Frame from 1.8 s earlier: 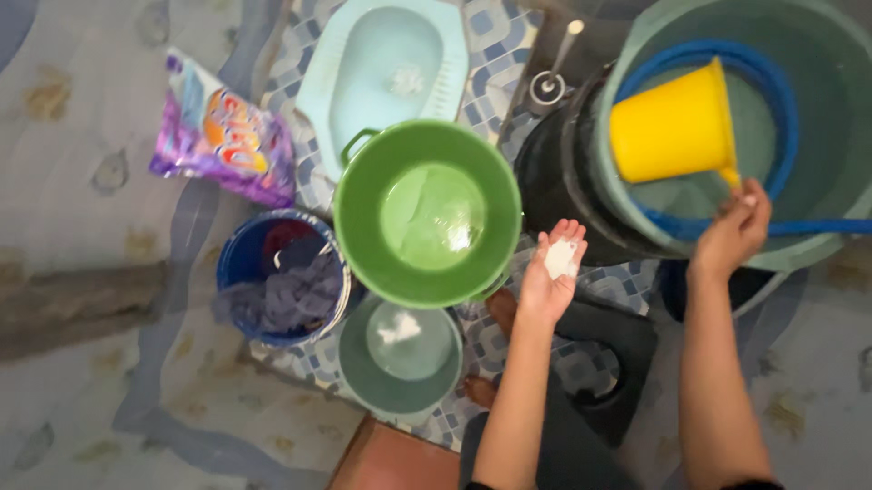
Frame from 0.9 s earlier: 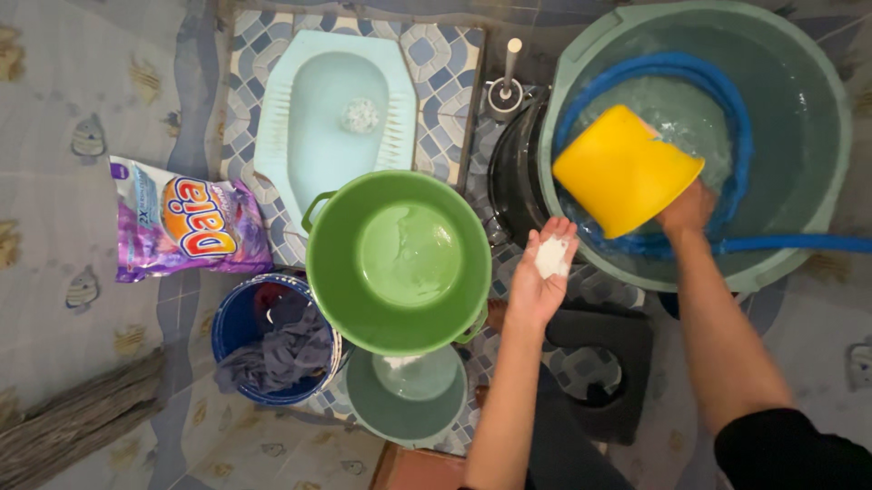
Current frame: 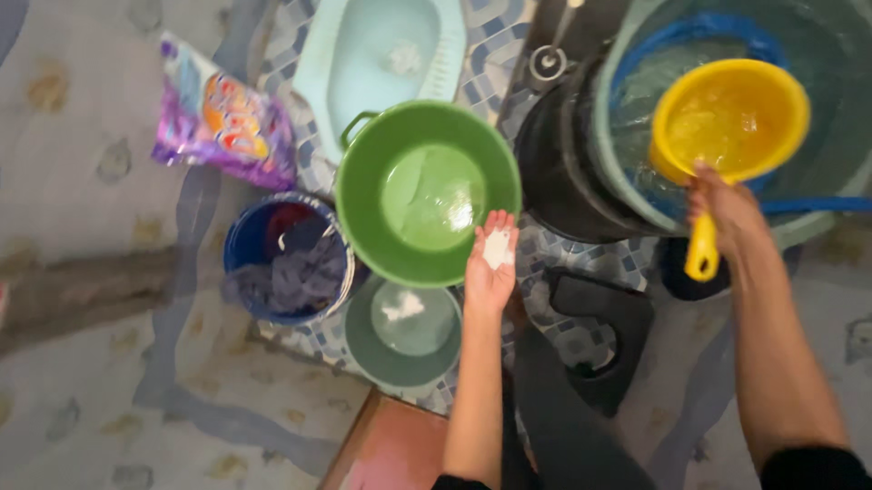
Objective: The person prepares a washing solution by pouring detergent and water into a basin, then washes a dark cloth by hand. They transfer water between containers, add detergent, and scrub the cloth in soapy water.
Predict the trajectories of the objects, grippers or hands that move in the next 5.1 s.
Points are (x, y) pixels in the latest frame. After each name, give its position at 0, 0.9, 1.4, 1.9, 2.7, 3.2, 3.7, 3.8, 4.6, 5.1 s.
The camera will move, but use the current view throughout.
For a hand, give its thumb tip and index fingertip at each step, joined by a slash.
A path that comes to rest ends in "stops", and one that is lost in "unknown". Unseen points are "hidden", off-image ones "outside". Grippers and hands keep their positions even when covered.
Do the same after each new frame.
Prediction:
yellow plastic water dipper: (729, 122) (380, 299) (349, 321) (355, 322) (374, 338) (459, 250) (744, 110) (748, 110) (730, 126) (485, 257)
left hand: (475, 231)/(494, 214) (403, 326)/(408, 311) (384, 322)/(384, 314) (375, 333)/(377, 322) (400, 328)/(404, 324) (434, 302)/(421, 287) (619, 192)/(622, 186) (627, 185)/(630, 178) (590, 198)/(596, 192) (476, 297)/(481, 289)
right hand: (694, 164)/(688, 183) (393, 352)/(398, 345) (373, 363)/(376, 352) (379, 363)/(384, 353) (409, 364)/(405, 354) (450, 320)/(452, 311) (677, 190)/(715, 168) (687, 182)/(726, 162) (683, 196)/(682, 220) (478, 328)/(484, 343)

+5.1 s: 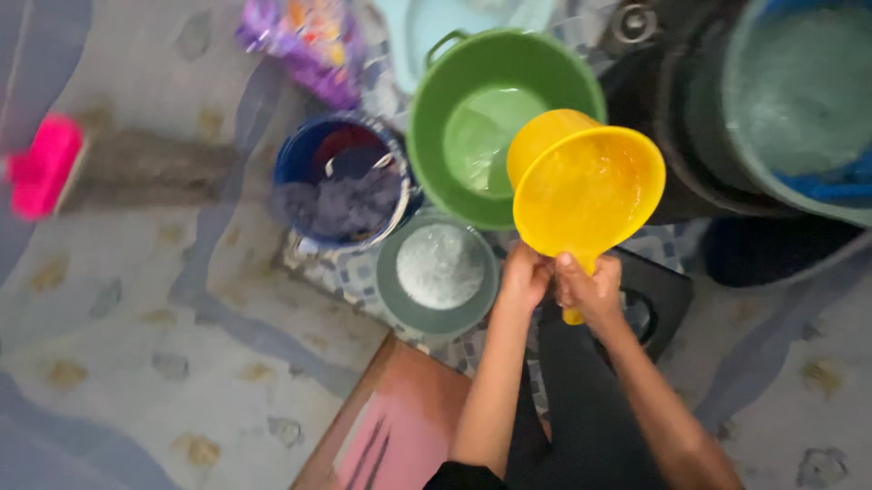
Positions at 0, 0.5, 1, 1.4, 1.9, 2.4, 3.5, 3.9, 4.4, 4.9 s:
yellow plastic water dipper: (583, 184) (464, 228) (476, 221) (448, 263) (644, 123) outside (668, 147) (488, 231) (474, 227) (450, 268)
left hand: (539, 239)/(546, 232) (436, 265)/(442, 256) (444, 264)/(443, 253) (451, 269)/(457, 266) (547, 174)/(560, 179) (730, 113)/(734, 109) (561, 195)/(568, 191) (454, 258)/(460, 250) (440, 277)/(440, 269) (450, 278)/(459, 275)
right hand: (563, 255)/(563, 272) (475, 283)/(485, 275) (492, 280)/(503, 274) (488, 289)/(484, 278) (611, 194)/(611, 194) (810, 157)/(855, 140) (646, 231)/(647, 242) (510, 290)/(515, 287) (493, 293)/(502, 287) (496, 299)/(490, 287)

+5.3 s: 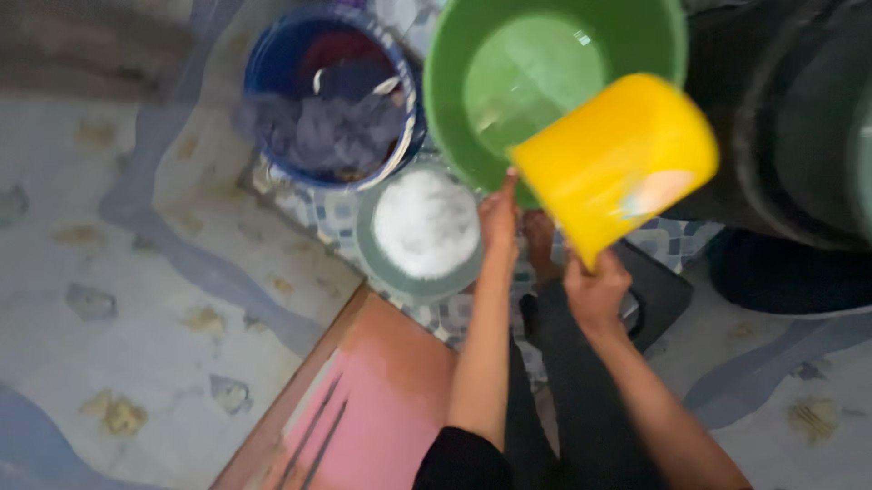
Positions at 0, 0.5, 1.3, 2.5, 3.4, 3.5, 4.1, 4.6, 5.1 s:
yellow plastic water dipper: (616, 163) outside outside (496, 207) (586, 171) (694, 149) outside outside outside
left hand: (504, 186)/(514, 205) (806, 124)/(800, 119) (738, 135)/(740, 135) (428, 240)/(433, 229) (479, 195)/(485, 206) (514, 174)/(527, 197) (860, 128)/(867, 119) (844, 99)/(844, 106) (683, 158)/(687, 154)
right hand: (572, 249)/(579, 239) outside outside (507, 293)/(520, 284) (550, 258)/(559, 258) (600, 233)/(616, 231) outside outside (790, 235)/(772, 261)

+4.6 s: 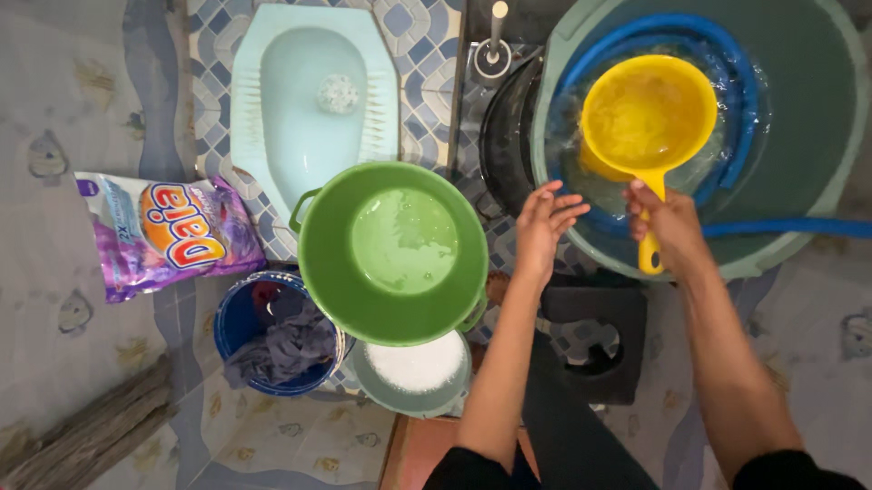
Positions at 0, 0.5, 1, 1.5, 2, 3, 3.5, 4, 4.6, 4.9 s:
yellow plastic water dipper: (649, 118) (540, 248) (396, 377) (400, 370) (417, 363) (621, 126) (606, 210) (382, 355) (384, 371) (396, 396)
left hand: (546, 193)/(560, 185) (493, 266)/(500, 255) (382, 376)/(387, 359) (399, 383)/(400, 369) (395, 372)/(396, 358) (565, 212)/(564, 196) (497, 255)/(506, 243) (390, 382)/(395, 370) (380, 389)/(382, 375) (388, 373)/(391, 362)
right hand: (632, 191)/(627, 203) (533, 340)/(542, 355) (437, 434)/(445, 419) (446, 418)/(439, 402) (451, 404)/(446, 397) (615, 187)/(623, 185) (581, 303)/(591, 295) (427, 405)/(438, 394) (423, 392)/(432, 396) (413, 399)/(405, 387)

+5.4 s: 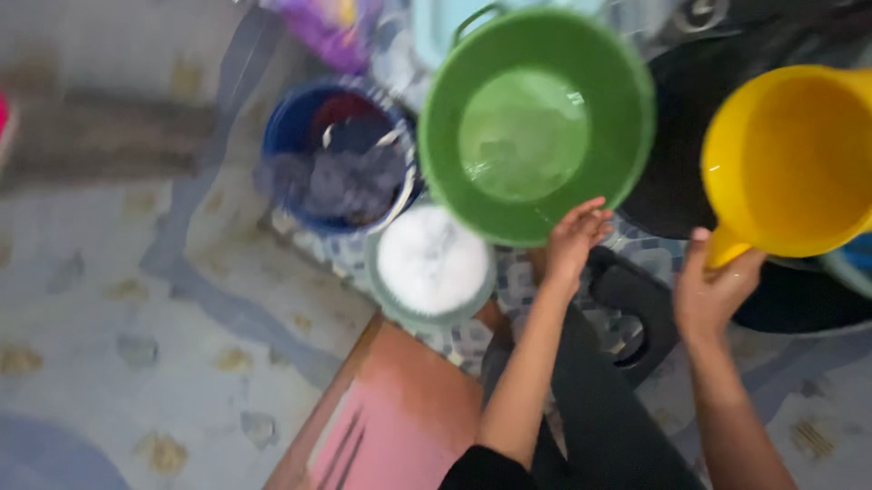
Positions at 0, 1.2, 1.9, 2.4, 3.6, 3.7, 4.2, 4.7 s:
yellow plastic water dipper: (793, 161) outside (477, 256) (442, 283) outside outside hidden hidden
bright green plastic basin: (535, 127) (535, 127) (535, 127) (535, 127) (535, 127) (535, 127) (512, 150) (438, 224)
left hand: (595, 214)/(600, 200) (700, 179)/(706, 175) (440, 267)/(446, 260) (441, 278)/(446, 270) (557, 202)/(554, 197) (512, 219)/(496, 213) (457, 246)/(447, 246) (418, 275)/(419, 264)
right hand: (697, 231)/(739, 220) (840, 288)/(841, 286) (512, 326)/(507, 298) (470, 340)/(463, 325) (636, 197)/(667, 174) (623, 177)/(667, 155) (603, 224)/(603, 211) (544, 280)/(537, 257)

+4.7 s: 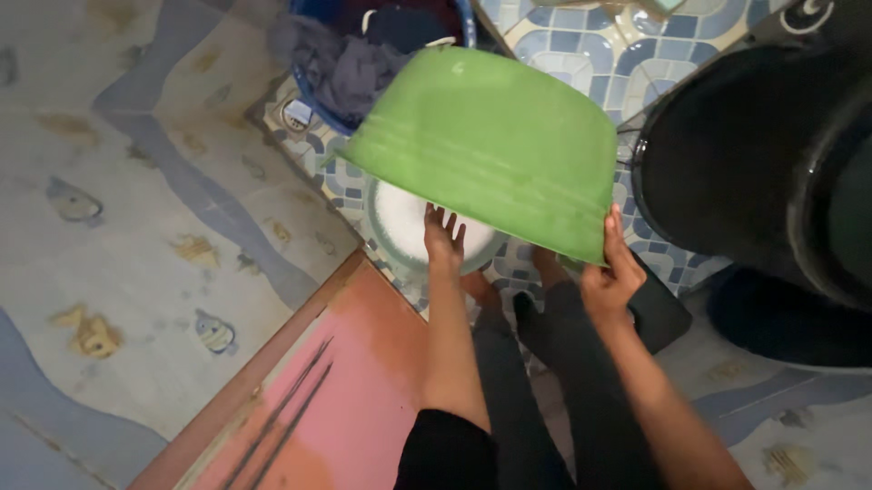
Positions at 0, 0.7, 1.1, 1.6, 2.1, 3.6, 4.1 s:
bright green plastic basin: (486, 152) (445, 152) (557, 61) (642, 44) (610, 68) stops
left hand: (428, 212)/(430, 202) (456, 224)/(438, 220) (475, 176)/(472, 171) (592, 168)/(572, 157) (580, 196)/(568, 171) (507, 291)/(517, 291) (386, 144)/(387, 138)
right hand: (602, 242)/(611, 212) (566, 231)/(580, 205) (614, 163)/(627, 153) (628, 103)/(638, 66) (519, 147)/(515, 119) (428, 192)/(421, 186) (420, 166)/(410, 154)

